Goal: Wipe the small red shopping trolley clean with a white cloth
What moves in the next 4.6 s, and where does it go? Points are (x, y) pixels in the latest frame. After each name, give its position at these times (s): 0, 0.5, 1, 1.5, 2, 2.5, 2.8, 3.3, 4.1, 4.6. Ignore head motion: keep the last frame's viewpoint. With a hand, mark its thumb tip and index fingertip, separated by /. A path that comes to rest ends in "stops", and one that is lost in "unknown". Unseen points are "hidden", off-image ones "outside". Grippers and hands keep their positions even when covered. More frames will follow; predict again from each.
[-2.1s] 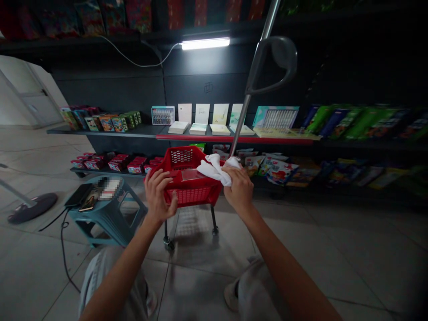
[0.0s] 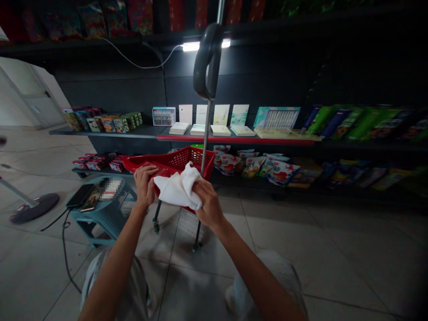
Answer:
small red shopping trolley: (181, 174) (188, 177) (184, 188) (180, 183) (181, 184) (180, 182) (183, 182) (184, 186) (180, 188) (179, 188)
white cloth: (179, 187) (168, 193) (199, 176) (213, 164) (162, 113) (157, 180) (166, 184) (212, 177) (208, 177) (228, 174)
left hand: (152, 180)/(158, 171) (147, 182)/(146, 172) (161, 192)/(158, 182) (156, 188)/(159, 188) (155, 188)/(158, 188) (143, 188)/(144, 191) (139, 184)/(140, 186) (134, 178)/(135, 180) (146, 187)/(130, 178) (146, 188)/(138, 183)
right hand: (193, 197)/(185, 188) (178, 202)/(171, 191) (212, 169)/(202, 173) (213, 154)/(223, 153) (159, 142)/(154, 127) (164, 191)/(153, 189) (176, 194)/(165, 190) (222, 189)/(213, 181) (215, 187)/(210, 180) (235, 178)/(234, 173)

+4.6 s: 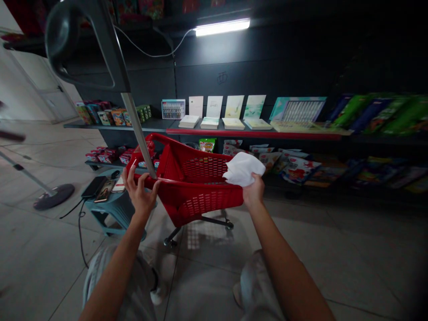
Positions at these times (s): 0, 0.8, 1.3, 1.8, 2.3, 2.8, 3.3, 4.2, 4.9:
small red shopping trolley: (192, 183) (196, 183) (198, 180) stops
white cloth: (243, 169) (252, 173) (208, 180) (195, 181) (213, 179) (242, 178) (241, 177) (238, 178) (247, 178)
left hand: (159, 181)/(150, 176) (164, 183)/(154, 176) (169, 181)/(158, 174) (172, 181)/(163, 174) (168, 185)/(162, 171) stops
right hand: (252, 173)/(250, 169) (251, 180)/(252, 175) (212, 190)/(207, 176) (197, 190)/(195, 175) (217, 187)/(212, 174) (243, 184)/(242, 173) (242, 183)/(241, 173) (240, 186)/(238, 173) (241, 184)/(250, 175)

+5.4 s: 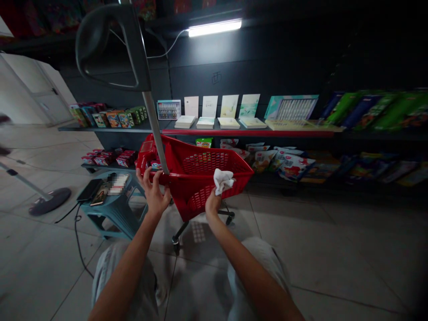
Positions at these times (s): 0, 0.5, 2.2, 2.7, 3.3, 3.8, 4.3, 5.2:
white cloth: (223, 180) (179, 186) (230, 189) (213, 193) (194, 198) (196, 200) (209, 194) (204, 179)
left hand: (167, 185)/(163, 173) (170, 188)/(168, 172) (159, 185)/(156, 168) (170, 188)/(153, 178) (176, 188)/(166, 182) (177, 191)/(166, 182) (177, 191)/(172, 187) unknown
right hand: (215, 188)/(212, 186) (180, 204)/(180, 186) (241, 202)/(233, 187) unknown

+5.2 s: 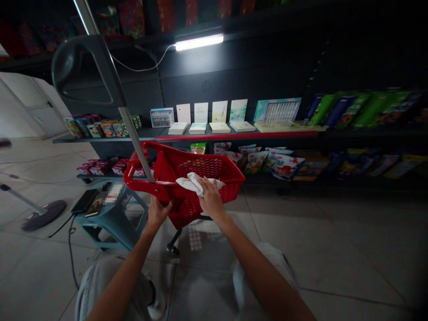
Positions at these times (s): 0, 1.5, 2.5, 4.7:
white cloth: (196, 184) (211, 187) (191, 200) (205, 193)
right hand: (201, 193)/(196, 179) (218, 191)/(213, 186) (196, 206)/(198, 206) (219, 198)/(206, 186)

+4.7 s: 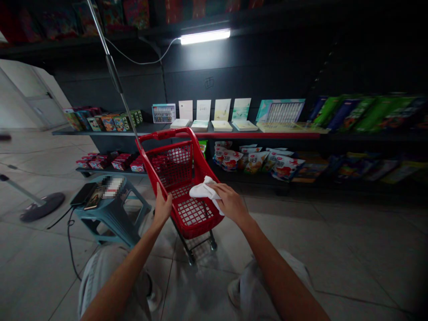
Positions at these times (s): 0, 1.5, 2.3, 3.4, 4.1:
small red shopping trolley: (184, 185) (191, 187) (192, 191) (189, 199) (187, 204)
white cloth: (205, 191) hidden (192, 228) (178, 248) (193, 147)
left hand: (170, 194)/(159, 181) (170, 200)/(174, 186) (168, 203)/(172, 188) (167, 190)/(166, 180) (161, 193)/(162, 181)

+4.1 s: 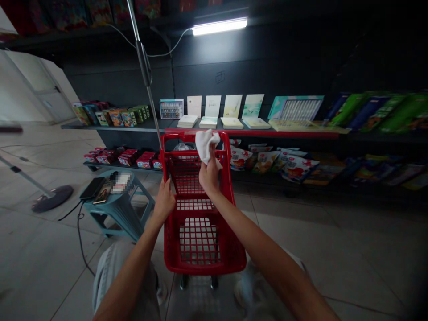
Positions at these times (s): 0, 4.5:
white cloth: (207, 144) (180, 225)
right hand: (205, 159)/(210, 145) (177, 228)/(177, 228)

